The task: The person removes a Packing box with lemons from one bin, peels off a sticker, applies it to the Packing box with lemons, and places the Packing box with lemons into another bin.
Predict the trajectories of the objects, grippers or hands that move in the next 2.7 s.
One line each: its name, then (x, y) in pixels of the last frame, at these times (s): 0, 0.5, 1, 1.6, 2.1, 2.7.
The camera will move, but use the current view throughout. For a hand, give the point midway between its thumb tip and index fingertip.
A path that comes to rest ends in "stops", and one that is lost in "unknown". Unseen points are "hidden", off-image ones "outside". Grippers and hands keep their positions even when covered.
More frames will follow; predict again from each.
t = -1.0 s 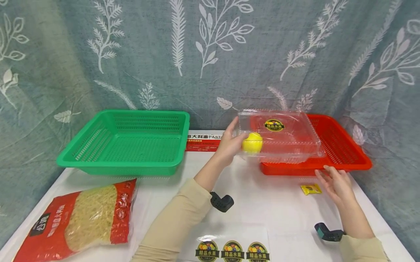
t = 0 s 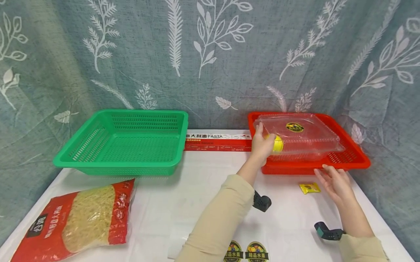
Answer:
clear plastic box with lemon: (299, 137) (295, 143) stops
left hand: (257, 127) (259, 132) (264, 135) (268, 145) (270, 150) (269, 149)

